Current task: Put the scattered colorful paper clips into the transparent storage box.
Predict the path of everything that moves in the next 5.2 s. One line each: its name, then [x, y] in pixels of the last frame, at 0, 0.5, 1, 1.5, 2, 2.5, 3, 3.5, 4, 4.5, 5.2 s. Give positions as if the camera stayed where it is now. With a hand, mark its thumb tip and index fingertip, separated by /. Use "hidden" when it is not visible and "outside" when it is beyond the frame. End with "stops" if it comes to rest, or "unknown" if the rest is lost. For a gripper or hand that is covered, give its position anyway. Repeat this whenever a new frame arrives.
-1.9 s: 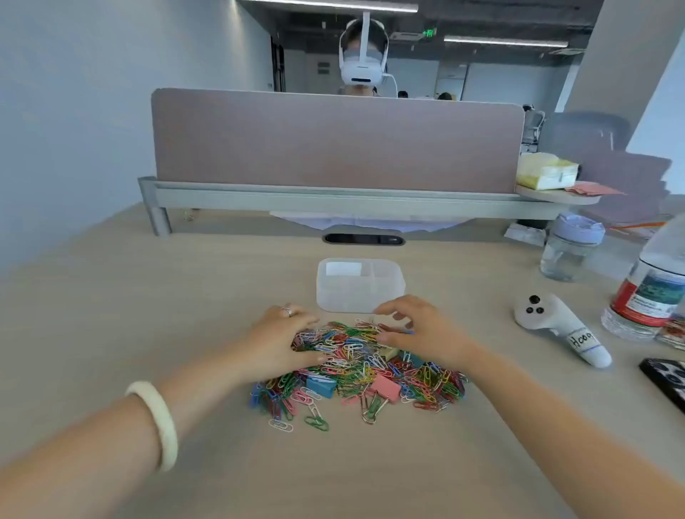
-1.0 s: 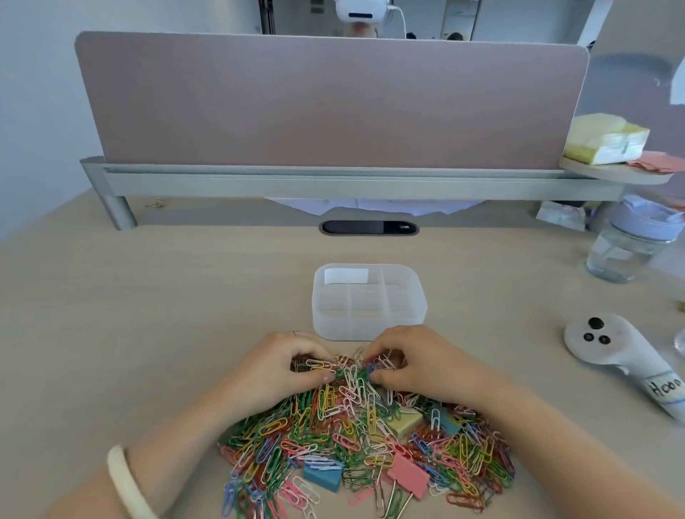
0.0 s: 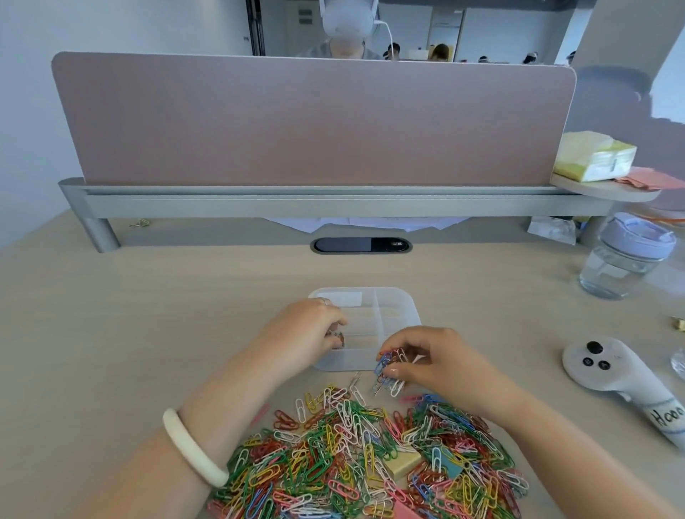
bunch of paper clips: [392, 365] [364, 321] [360, 341] [360, 341] [360, 341] [360, 341] hidden hidden hidden hidden hidden
bunch of paper clips: hidden hidden hidden [311, 413] [308, 391] [327, 308] [337, 339] [329, 340] [329, 340] [329, 340] hidden
bunch of paper clips: hidden hidden hidden [357, 413] [369, 403] [375, 391] [392, 319] [349, 334] [362, 349] [362, 349] hidden
bunch of paper clips: hidden hidden hidden hidden hidden hidden hidden hidden hidden [407, 410] [379, 333]
left hand: [341, 335]/[348, 317] [324, 373]/[330, 372] [339, 466]/[346, 373] [331, 428]/[336, 393] [327, 412]/[328, 390] [343, 325]/[341, 310] [339, 325]/[343, 325] [322, 382]/[332, 374] [367, 481]/[370, 389] [366, 429]/[378, 403] [371, 426]/[378, 412]
right hand: [383, 368]/[376, 363] [355, 324]/[350, 318] [353, 397]/[341, 364] [336, 433]/[332, 394] [355, 410]/[349, 408] [358, 401]/[359, 400] [381, 322]/[380, 326] [348, 338]/[345, 325] [425, 437]/[430, 392] [404, 420]/[390, 402] [369, 334]/[363, 326]

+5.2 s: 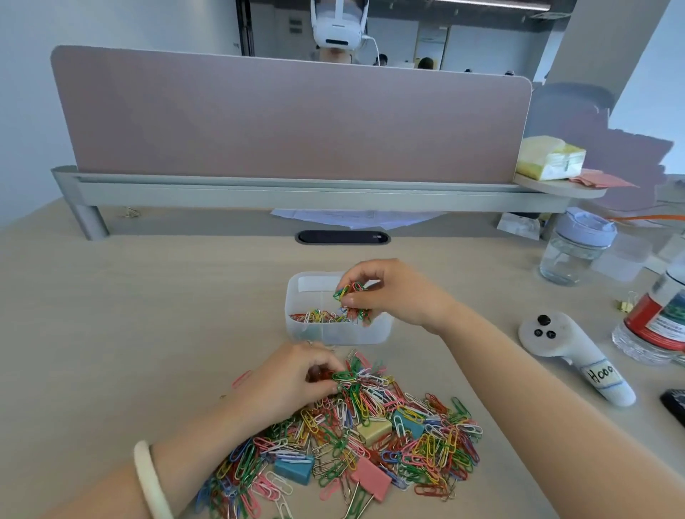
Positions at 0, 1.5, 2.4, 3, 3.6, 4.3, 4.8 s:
bunch of paper clips: [352, 300] [337, 314] [337, 314] [337, 314] hidden hidden hidden
bunch of paper clips: [335, 376] [323, 287] [308, 300] [308, 300] hidden hidden hidden
bunch of paper clips: hidden hidden [355, 380] [362, 364] [347, 309] [332, 289] [336, 300]
bunch of paper clips: hidden hidden [317, 398] [319, 376] [319, 366] [312, 343] [316, 309]
left hand: [345, 384]/[352, 373] [318, 282]/[327, 280] [334, 405]/[339, 373] [316, 386]/[325, 375] [318, 378]/[324, 368] [308, 354]/[318, 346] [317, 305]/[310, 313]
right hand: [343, 302]/[338, 294] [358, 356]/[344, 351] [349, 396]/[340, 366] [357, 374]/[346, 366] [337, 311]/[336, 300] [345, 275]/[320, 272] [389, 347]/[376, 344]

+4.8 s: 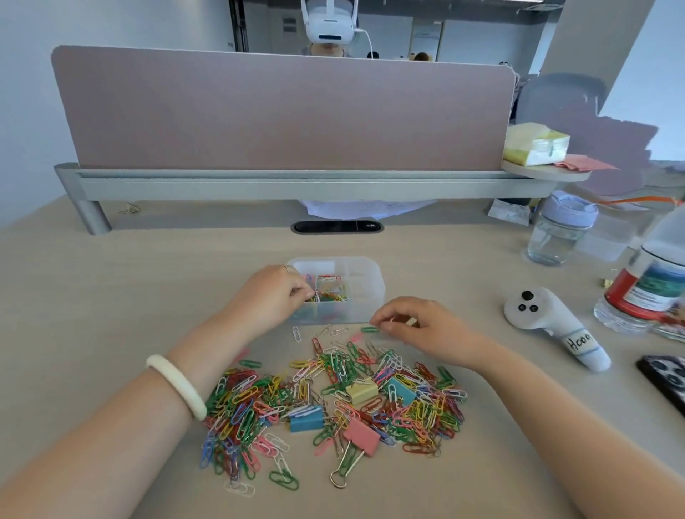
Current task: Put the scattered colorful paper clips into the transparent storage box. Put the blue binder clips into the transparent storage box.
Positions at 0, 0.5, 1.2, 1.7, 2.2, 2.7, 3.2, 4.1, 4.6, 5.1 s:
blue binder clip: [306, 419] [311, 426] [304, 376] [304, 373] [302, 370] [303, 366] [315, 351] [421, 328] [415, 326] [415, 326]
teal-blue binder clip: [399, 391] [399, 391] [372, 383] [377, 372] [380, 362] [390, 346] [404, 332] [460, 328] stops
bunch of paper clips: [311, 292] [304, 306] hidden hidden hidden hidden hidden hidden hidden hidden
left hand: [312, 288]/[306, 297] [321, 437]/[330, 401] [301, 381]/[325, 350] [302, 377]/[320, 359] [301, 376]/[315, 350] [305, 372]/[318, 353] [314, 357]/[329, 345] [418, 328]/[431, 315] [333, 435]/[343, 363] [323, 388]/[333, 367]
right hand: [380, 324]/[368, 323] [381, 413]/[360, 373] [370, 393]/[353, 364] [372, 396]/[369, 359] [377, 377]/[360, 350] [376, 360]/[376, 348] [391, 332]/[391, 330] [443, 298]/[442, 297] [413, 423]/[392, 353] [365, 374]/[360, 357]

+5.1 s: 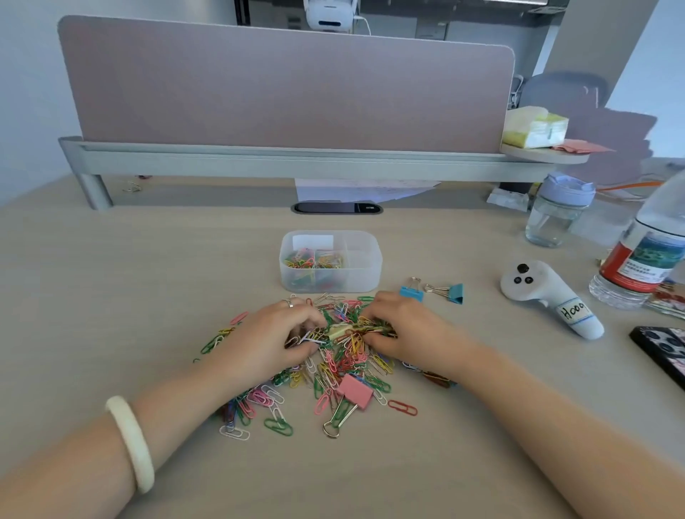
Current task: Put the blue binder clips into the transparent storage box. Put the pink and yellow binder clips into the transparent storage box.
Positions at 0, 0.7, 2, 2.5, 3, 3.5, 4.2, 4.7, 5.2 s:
pink binder clip: [354, 391] [354, 391] [354, 391] [354, 389] [353, 382] [313, 309] [296, 297] [295, 297] [306, 281]
yellow binder clip: [340, 331] [340, 331] [350, 327] [362, 324] [351, 326] [347, 323] [342, 309] [346, 301] [375, 273]
bunch of paper clips: [371, 327] [325, 228] [327, 256] hidden hidden hidden hidden hidden hidden
left hand: [318, 347]/[328, 327] [324, 335]/[324, 327] [353, 369]/[348, 350] [370, 408]/[346, 387] [352, 396]/[347, 384] [318, 318]/[328, 308] [304, 308]/[307, 293] [305, 307]/[308, 290] [311, 286]/[315, 277]
right hand: [360, 334]/[355, 319] [310, 230]/[310, 230] [348, 335]/[338, 319] [345, 341]/[354, 318] [355, 326]/[352, 315] [351, 318]/[335, 313] [351, 316]/[345, 289] [346, 318]/[345, 291] [373, 288]/[381, 272]

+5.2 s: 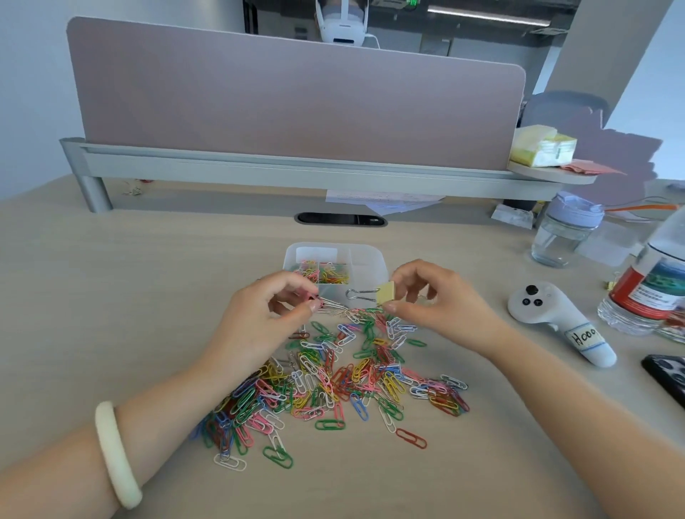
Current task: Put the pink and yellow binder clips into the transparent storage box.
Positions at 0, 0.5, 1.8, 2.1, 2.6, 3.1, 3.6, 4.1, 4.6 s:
pink binder clip: [312, 299] [444, 334] stops
yellow binder clip: [385, 292] [478, 329] stops
pile of colorful paper clips: [326, 383] [326, 383] [326, 379] [328, 381] [314, 376] [321, 365] stops
bunch of paper clips: hidden hidden hidden hidden hidden [355, 345] [354, 328] [333, 256] [330, 266]
bunch of paper clips: hidden hidden hidden hidden hidden [293, 346] [286, 331] [290, 335] [286, 323]
left hand: [319, 304]/[323, 295] [450, 339]/[448, 334] [320, 345]/[330, 308] [323, 368]/[337, 311] [314, 411]/[319, 326] [319, 375]/[326, 332] [309, 337]/[315, 323] [311, 336]/[313, 336] [304, 325]/[309, 324]
right hand: [382, 308]/[390, 291] [476, 338]/[484, 329] [362, 323]/[343, 308] [349, 314]/[321, 307] [324, 379]/[321, 312] [330, 360]/[322, 320] [339, 334]/[336, 324] [316, 260]/[318, 261] [326, 252]/[314, 243]

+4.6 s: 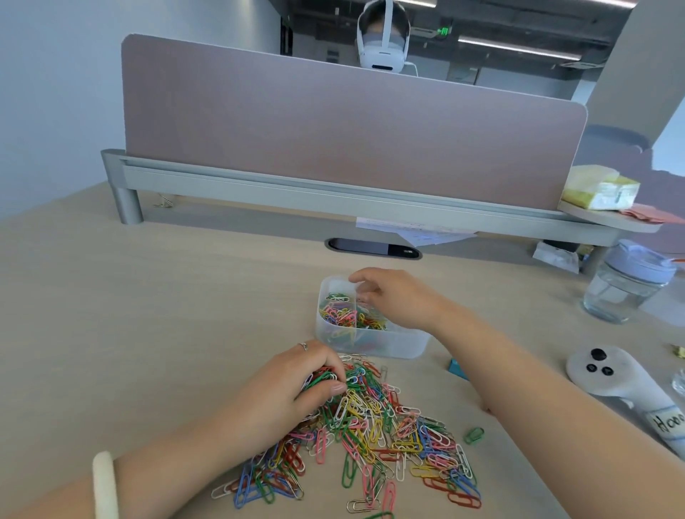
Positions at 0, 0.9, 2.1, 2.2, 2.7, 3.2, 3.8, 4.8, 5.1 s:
pile of colorful paper clips: [353, 430] [353, 430] [363, 427] [362, 424] [353, 434] [353, 434] [353, 434] [353, 434] [338, 426]
bunch of paper clips: [323, 380] [359, 287] [342, 311] hidden hidden hidden hidden hidden hidden
bunch of paper clips: hidden hidden [387, 393] [388, 391] [397, 377] [369, 272] [371, 308] stops
bunch of paper clips: hidden hidden [328, 392] [328, 390] [328, 380] [326, 371] [334, 319] [346, 306] [343, 311]
left hand: [345, 385]/[348, 382] [371, 284]/[369, 284] [353, 415]/[345, 383] [351, 407]/[345, 385] [335, 380]/[337, 378] [333, 372]/[337, 369] [342, 317]/[343, 324] [356, 313]/[362, 290] [314, 472]/[328, 377]
right hand: [364, 291]/[350, 278] [387, 380]/[371, 377] [362, 409]/[350, 378] [364, 403]/[353, 380] [379, 386]/[370, 375] [356, 270]/[354, 272] [385, 314]/[371, 318] [356, 455]/[342, 356] [345, 426]/[333, 361]

